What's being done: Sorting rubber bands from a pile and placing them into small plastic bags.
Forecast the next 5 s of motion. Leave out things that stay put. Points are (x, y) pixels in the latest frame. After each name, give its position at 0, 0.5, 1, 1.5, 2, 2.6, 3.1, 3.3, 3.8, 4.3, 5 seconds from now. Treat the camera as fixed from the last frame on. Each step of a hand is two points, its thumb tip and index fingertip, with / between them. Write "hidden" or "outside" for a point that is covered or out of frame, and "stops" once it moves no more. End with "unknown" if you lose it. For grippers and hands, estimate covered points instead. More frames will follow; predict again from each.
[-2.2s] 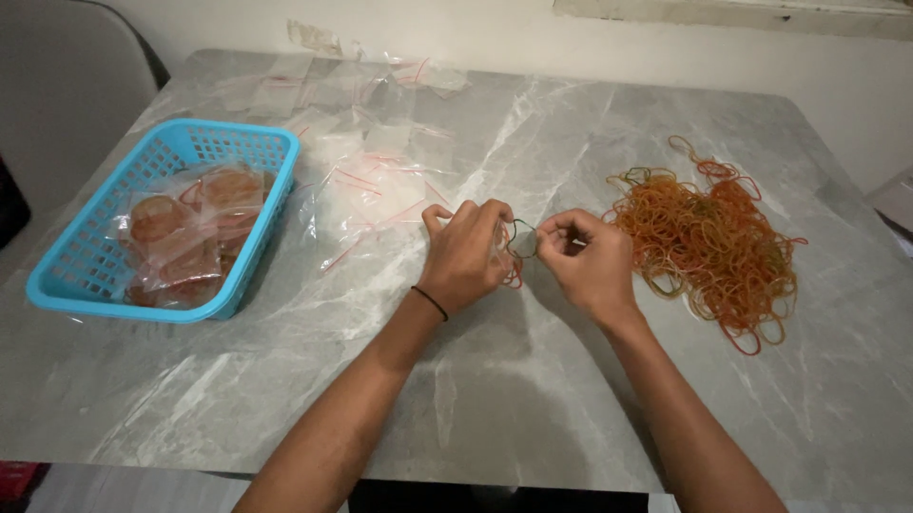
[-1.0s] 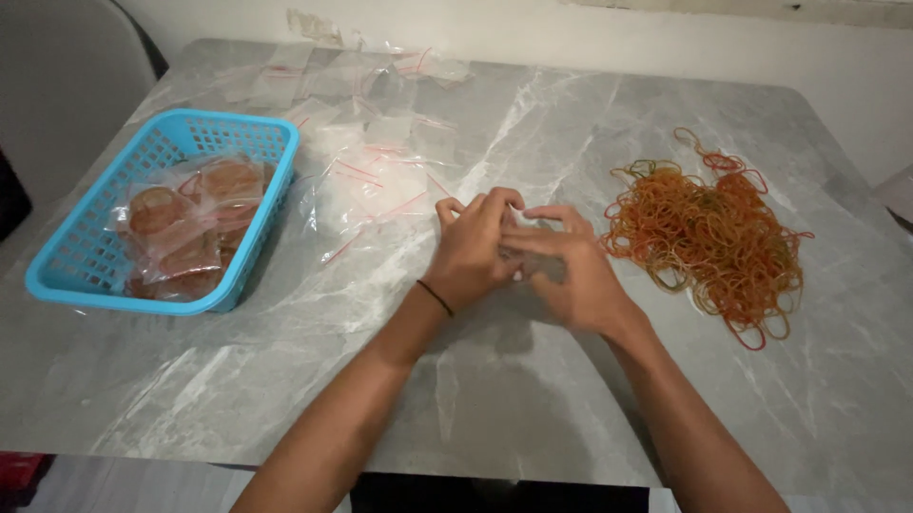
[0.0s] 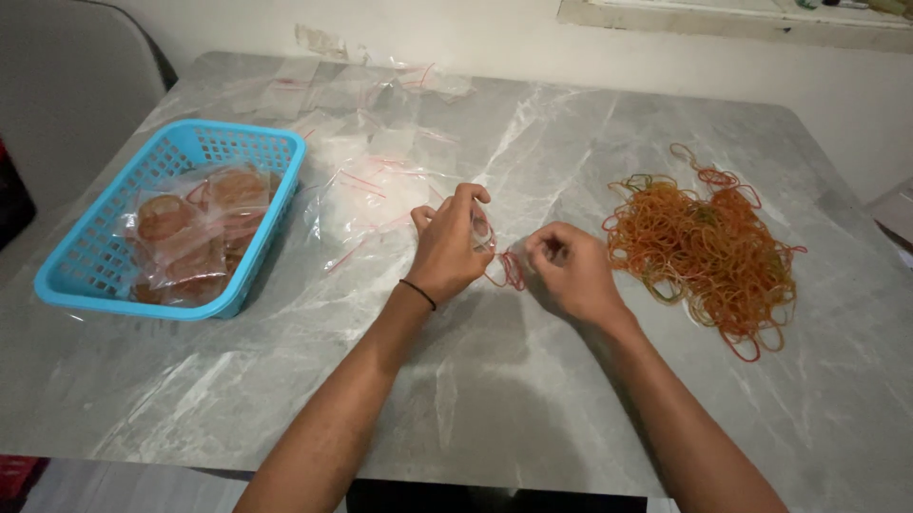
small clear zip bag with rubber bands: (482, 228) (507, 252) (511, 259) (509, 254) (508, 249) (497, 243) (487, 238) (487, 238) (499, 248) (507, 256) (512, 257)
olive yellow rubber band: (515, 259) (526, 244) (512, 262) hidden hidden hidden hidden hidden hidden hidden hidden
red rubber band: (511, 269) (511, 269) (511, 269) (511, 269) (511, 269) (511, 269) (511, 269) (521, 271) (532, 232) (516, 249) (511, 254)
left hand: (491, 254)/(487, 205) (509, 263)/(514, 224) (515, 274)/(520, 224) (538, 260)/(550, 220) (511, 273)/(513, 239) (508, 259)/(499, 224) (495, 260)/(491, 224) (493, 257)/(489, 224) (499, 267)/(500, 232) (515, 271)/(510, 235) (523, 278)/(520, 238)
right hand: (531, 253)/(529, 251) (538, 230)/(542, 230) (518, 271)/(506, 258) (516, 312)/(504, 299) (511, 264)/(515, 244) (543, 235)/(535, 226) (518, 272)/(521, 270) (533, 257)/(535, 255) (552, 230)/(555, 219) (535, 272)/(514, 257) (530, 282)/(509, 260)

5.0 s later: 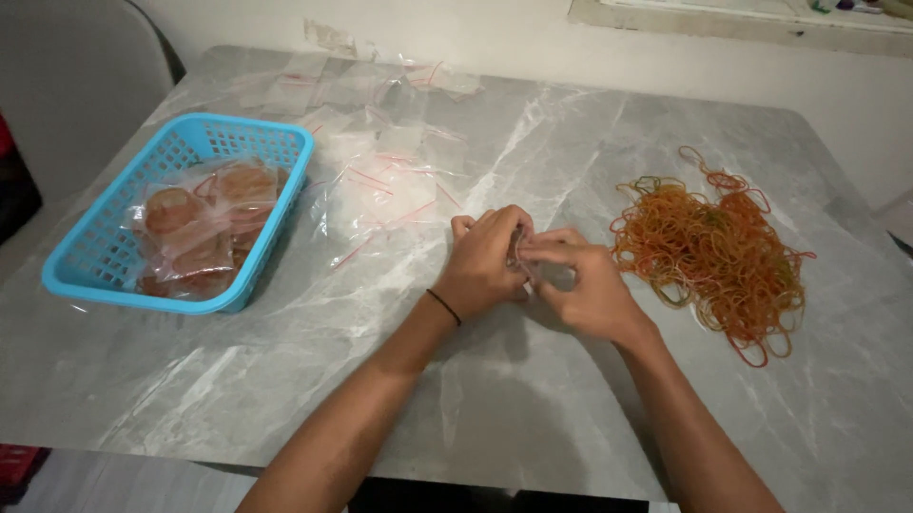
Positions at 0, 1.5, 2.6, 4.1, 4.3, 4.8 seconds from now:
small clear zip bag with rubber bands: (519, 256) (510, 245) (512, 245) (508, 242) (511, 252) (521, 239)
left hand: (530, 278)/(527, 237) (515, 268)/(523, 228) (524, 265)/(518, 225) (510, 263)/(520, 221) (513, 269)/(529, 223) (530, 250)/(520, 209)
right hand: (537, 282)/(517, 259) (530, 275)/(513, 250) (559, 261)/(536, 241) (504, 277)/(501, 234) (504, 290)/(493, 248) (539, 262)/(528, 228)

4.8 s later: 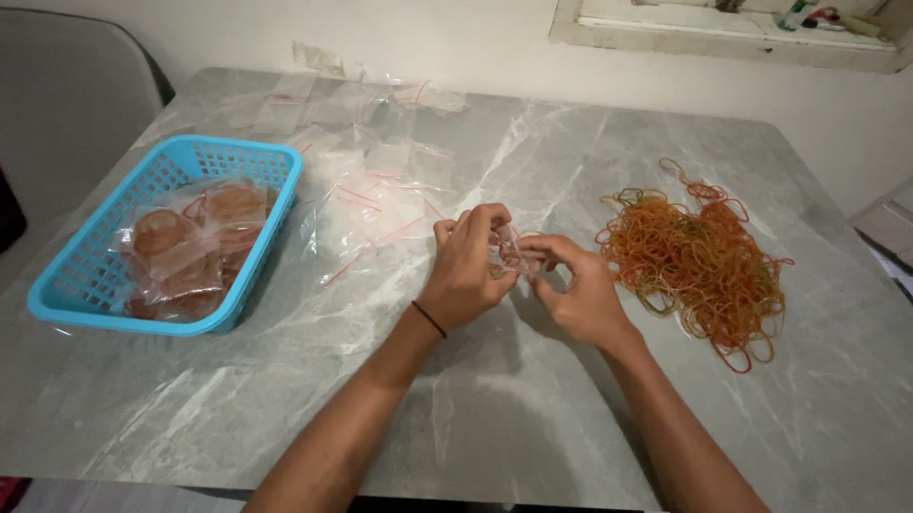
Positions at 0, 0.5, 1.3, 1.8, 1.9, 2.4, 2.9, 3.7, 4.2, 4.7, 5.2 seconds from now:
small clear zip bag with rubber bands: (509, 254) (518, 270) (518, 266) (512, 258) (514, 259) (515, 261) (518, 262) (526, 268) (522, 273) (517, 273) (524, 275)
left hand: (519, 265)/(508, 225) (530, 279)/(525, 255) (537, 292)/(509, 258) (541, 288)/(504, 250) (542, 287)/(503, 253) (543, 293)/(506, 253) (542, 292)/(507, 253) (547, 264)/(532, 251) (520, 237)/(529, 244) (502, 231)/(505, 253) (519, 239)/(522, 248)
right hand: (527, 276)/(516, 243) (528, 316)/(499, 267) (561, 260)/(539, 247) (556, 290)/(527, 243) (556, 286)/(529, 246) (551, 270)/(532, 228) (551, 266)/(533, 232) (538, 248)/(540, 238) (545, 238)/(538, 243) (534, 244)/(525, 265) (526, 242)/(524, 241)

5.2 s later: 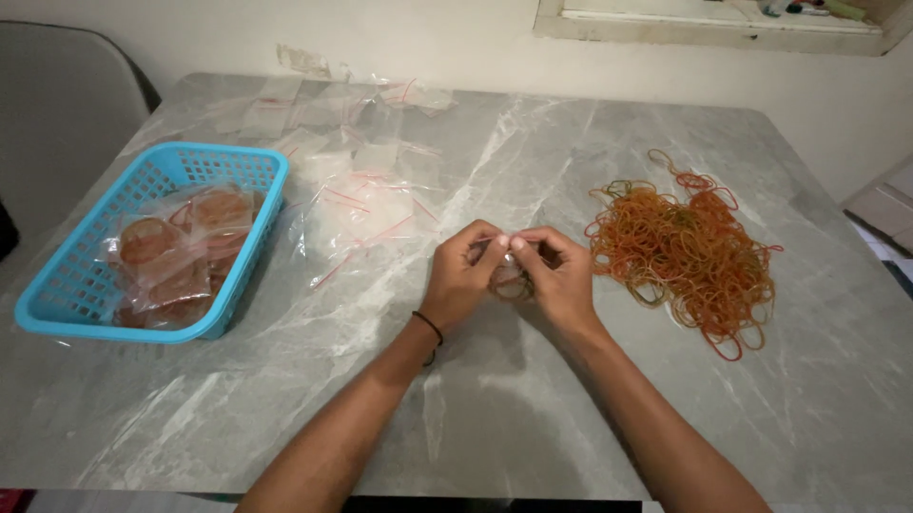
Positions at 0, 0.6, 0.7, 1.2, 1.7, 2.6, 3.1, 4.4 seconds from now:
left hand: (503, 236)/(507, 245) (509, 242)/(509, 240) (504, 239)/(507, 242) (504, 244)/(505, 243) (505, 245)/(506, 244) (506, 253)/(505, 250) (494, 246)/(492, 238) (504, 258)/(503, 255)

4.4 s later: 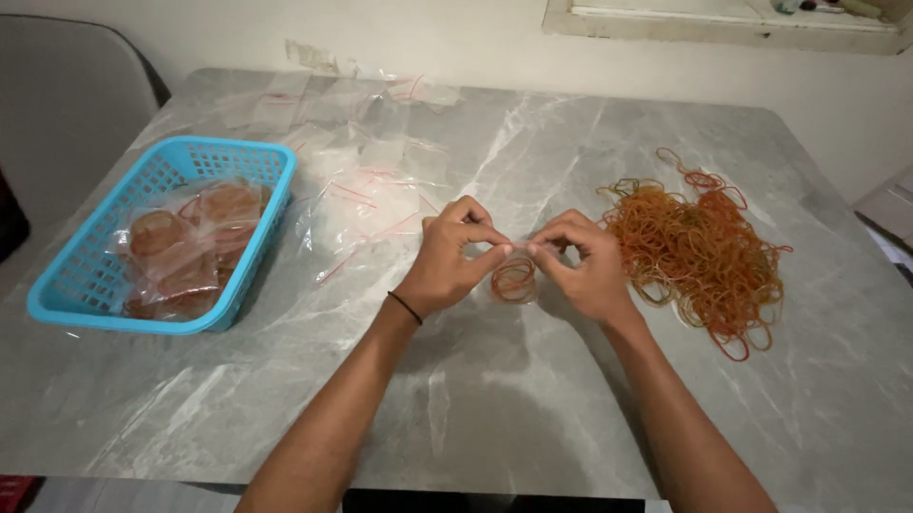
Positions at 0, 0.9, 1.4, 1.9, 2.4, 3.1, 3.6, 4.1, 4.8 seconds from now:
small clear zip bag with rubber bands: (514, 274) (211, 183) (168, 218) (170, 215) (166, 220) (178, 206) stops
empty small clear zip bag: (331, 255) (331, 255) (331, 255) (331, 255) (331, 255) (333, 257) (448, 245) (511, 258) (533, 258)
left hand: (511, 255)/(510, 252) (193, 171)/(191, 164) (218, 222)/(216, 214) (207, 233)/(219, 226) (206, 222)/(204, 227) (324, 267)/(331, 253) (454, 251)/(459, 247) (511, 252)/(512, 257) (520, 271)/(538, 250)
right hand: (526, 249)/(530, 244) (574, 232)/(575, 232) (565, 243)/(564, 240) (565, 244)/(564, 242) (567, 246)/(565, 244) (565, 248)/(564, 246) (526, 266)/(522, 262) (521, 245)/(520, 244) (543, 246)/(536, 240)

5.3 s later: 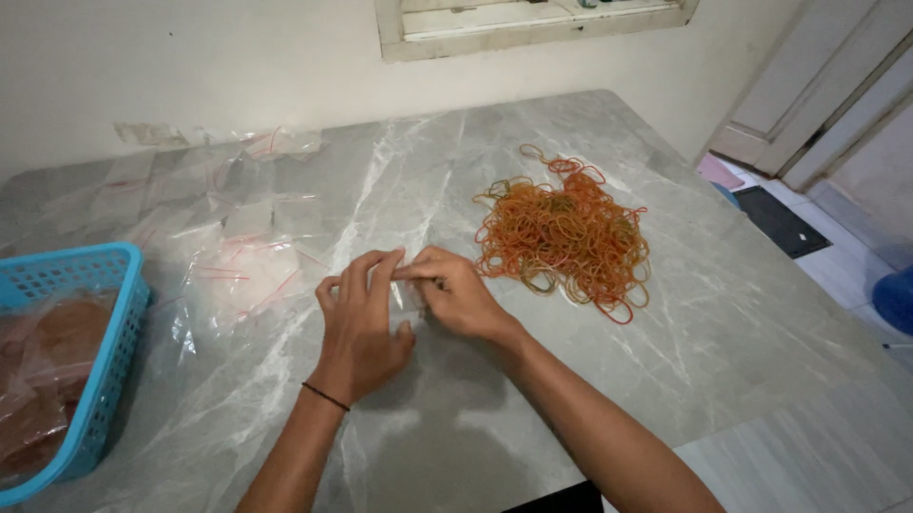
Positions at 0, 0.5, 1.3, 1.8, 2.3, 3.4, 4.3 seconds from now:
empty small clear zip bag: (402, 288) (399, 305) (398, 306) (390, 300) (386, 296) (402, 316) (356, 298)
left hand: (405, 326)/(401, 252) (404, 320)/(388, 289) (391, 323)/(387, 293) (382, 324)/(375, 279) (365, 296)/(350, 264) (402, 314)/(393, 294) (369, 312)/(352, 300)
right hand: (417, 279)/(401, 285) (383, 321)/(390, 305) (389, 309)/(388, 299) (397, 314)/(389, 277) (392, 294)/(380, 268) (383, 327)/(403, 316) (561, 226)/(567, 220)

